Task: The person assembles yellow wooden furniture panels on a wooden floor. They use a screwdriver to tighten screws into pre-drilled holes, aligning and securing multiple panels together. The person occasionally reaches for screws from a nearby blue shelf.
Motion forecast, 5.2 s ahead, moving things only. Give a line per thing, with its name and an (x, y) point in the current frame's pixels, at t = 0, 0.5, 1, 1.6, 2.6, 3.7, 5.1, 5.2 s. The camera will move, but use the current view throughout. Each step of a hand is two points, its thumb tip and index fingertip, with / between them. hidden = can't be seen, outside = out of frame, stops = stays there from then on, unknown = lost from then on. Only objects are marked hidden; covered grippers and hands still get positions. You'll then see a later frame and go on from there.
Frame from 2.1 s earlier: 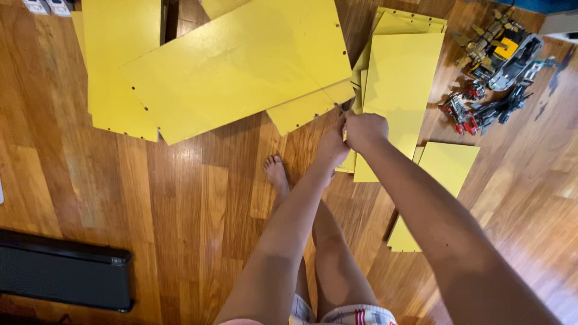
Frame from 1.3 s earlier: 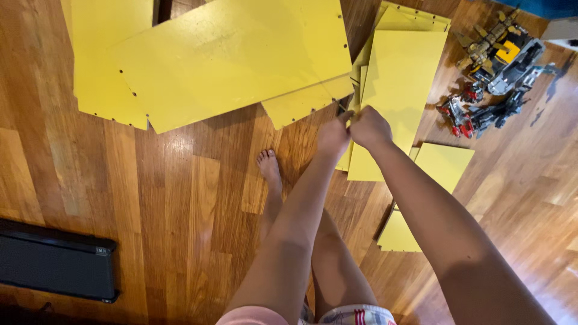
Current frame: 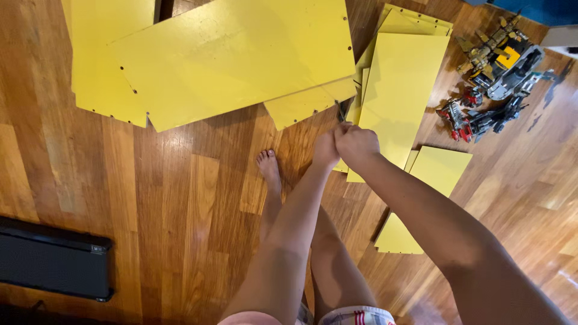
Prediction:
thin screwdriver with translucent green handle: (342, 116) (343, 117) (343, 116) (341, 117) (340, 114) (330, 122) (349, 126) (349, 127)
left hand: (348, 136)/(350, 125) (351, 132)/(349, 121) (347, 132)/(349, 122) (349, 133)/(351, 118) (341, 149)/(338, 121) (342, 155)/(324, 121) (356, 140)/(359, 129) (353, 143)/(355, 125)
right hand: (346, 147)/(344, 129) (350, 136)/(352, 128) (350, 124)/(359, 124) (348, 135)/(353, 124) (345, 124)/(354, 120) (337, 133)/(334, 136) (355, 132)/(356, 140) (352, 136)/(357, 145)

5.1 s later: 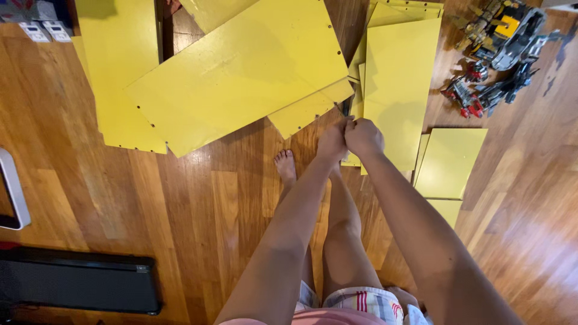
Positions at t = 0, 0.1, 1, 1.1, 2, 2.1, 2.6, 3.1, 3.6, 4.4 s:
thin screwdriver with translucent green handle: (344, 116) (344, 116) (344, 118) (344, 116) (356, 126) (360, 138) (358, 176) (372, 171) (375, 157) (363, 170)
screwdriver with black and green handle: hidden hidden (411, 180) (411, 180) (411, 180) (411, 180) (411, 180) (411, 180) (387, 181) (374, 181)
left hand: (353, 127)/(355, 116) (351, 132)/(351, 113) (349, 148)/(353, 124) (349, 150)/(347, 128) (345, 145)/(348, 124) (343, 145)/(342, 142) (355, 186)/(355, 176) (358, 178)/(366, 168) (360, 162)/(367, 158) (359, 172)/(365, 165)
right hand: (350, 120)/(354, 128) (348, 124)/(356, 132) (351, 137)/(356, 132) (350, 135)/(355, 129) (355, 142)/(364, 135) (360, 142)/(366, 139) (353, 197)/(356, 191) (394, 194)/(404, 191) (377, 193)/(385, 195) (374, 195)/(386, 192)

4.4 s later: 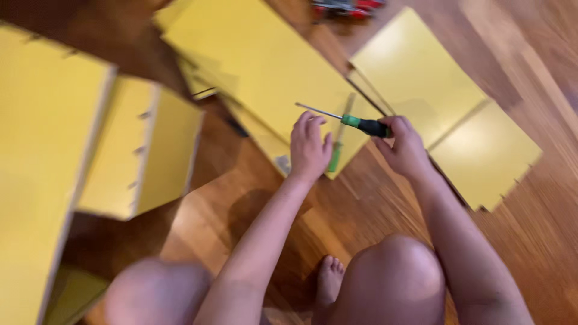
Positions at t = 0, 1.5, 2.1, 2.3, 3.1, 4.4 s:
screwdriver with black and green handle: (350, 121) (136, 83) (126, 75) (135, 86) (118, 80) (118, 94)
left hand: (328, 135)/(322, 119) (155, 98)/(148, 82) (146, 97)/(140, 74) (145, 97)/(128, 72) (144, 103)/(141, 94) (146, 97)/(140, 91)
right hand: (374, 137)/(381, 120) (98, 61)/(106, 72) (84, 68)/(81, 63) (74, 49)/(103, 69) (109, 104)/(124, 65) (117, 116)/(105, 110)

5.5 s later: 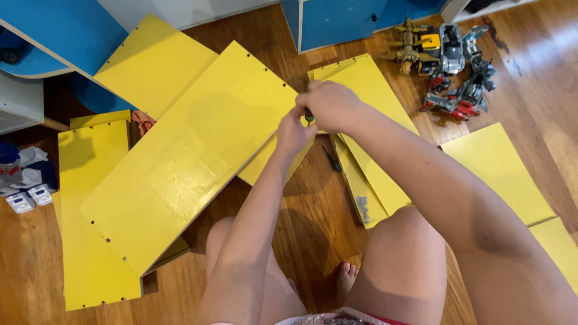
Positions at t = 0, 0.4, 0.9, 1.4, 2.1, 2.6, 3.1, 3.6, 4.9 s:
screwdriver with black and green handle: (309, 115) (309, 115) (313, 109) (315, 118) (315, 113) (320, 113) (350, 112) (357, 137) (363, 116)
left hand: (318, 122)/(309, 113) (320, 121)/(312, 111) (318, 121)/(314, 111) (321, 125)/(315, 112) (321, 121)/(314, 107) (316, 127)/(310, 110) (304, 132)/(305, 130) (308, 121)/(302, 131) (324, 145)/(309, 116)
right hand: (314, 122)/(305, 109) (314, 123)/(302, 111) (311, 116)/(313, 93) (314, 112)/(329, 103) (317, 104)/(331, 98) (330, 112)/(317, 104) (374, 111)/(363, 98) (367, 126)/(377, 124) (329, 129)/(332, 127)

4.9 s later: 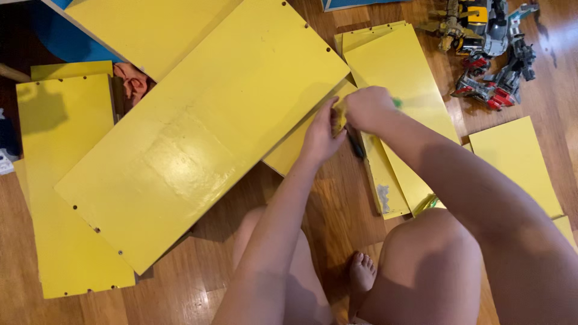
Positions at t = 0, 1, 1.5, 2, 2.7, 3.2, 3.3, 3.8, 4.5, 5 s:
screwdriver with black and green handle: (396, 104) (406, 110) (403, 100) (434, 61) outside outside outside (224, 103) (221, 208) (293, 182)
partly assembled yellow cabinet: (204, 126) (204, 126) (204, 126) (204, 126) (204, 126) (204, 126) (204, 126) (204, 126) (209, 120) (227, 107)
small dark screw: (343, 112) (349, 111) hidden hidden outside outside hidden hidden hidden hidden
left hand: (346, 132)/(336, 97) (345, 130)/(341, 96) (347, 128)/(338, 92) (382, 73)/(378, 49) outside outside outside (239, 119)/(229, 104) (144, 183)/(87, 176) (198, 186)/(144, 178)
right hand: (354, 114)/(357, 112) (355, 118)/(356, 112) (355, 114)/(353, 109) (422, 4)/(412, 11) outside outside outside (205, 88)/(211, 78) (216, 177)/(225, 176) (298, 148)/(299, 154)

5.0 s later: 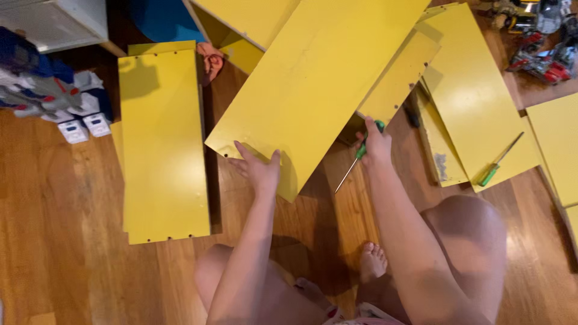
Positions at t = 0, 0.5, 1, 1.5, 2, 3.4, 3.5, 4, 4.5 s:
screwdriver with black and green handle: (361, 152) (403, 127) (386, 137) (386, 141) (386, 147) (377, 152) (368, 151) (386, 145) (360, 167)
partly assembled yellow cabinet: (316, 72) (344, 84) (371, 100) stops
left hand: (278, 151)/(232, 142) (333, 165)/(292, 142) (340, 161)/(341, 146) (337, 161)/(344, 147) (337, 163)/(344, 149) (364, 162)/(365, 163) (370, 165)/(368, 165) (353, 173)/(364, 135) (341, 162)/(349, 138)
right hand: (368, 118)/(367, 125) (404, 83)/(403, 95) (401, 112)/(388, 124) (390, 127)/(379, 135) (384, 138)/(376, 142) (365, 146)/(374, 157) (357, 147)/(368, 157) (369, 129)/(376, 145) (342, 164)/(360, 171)

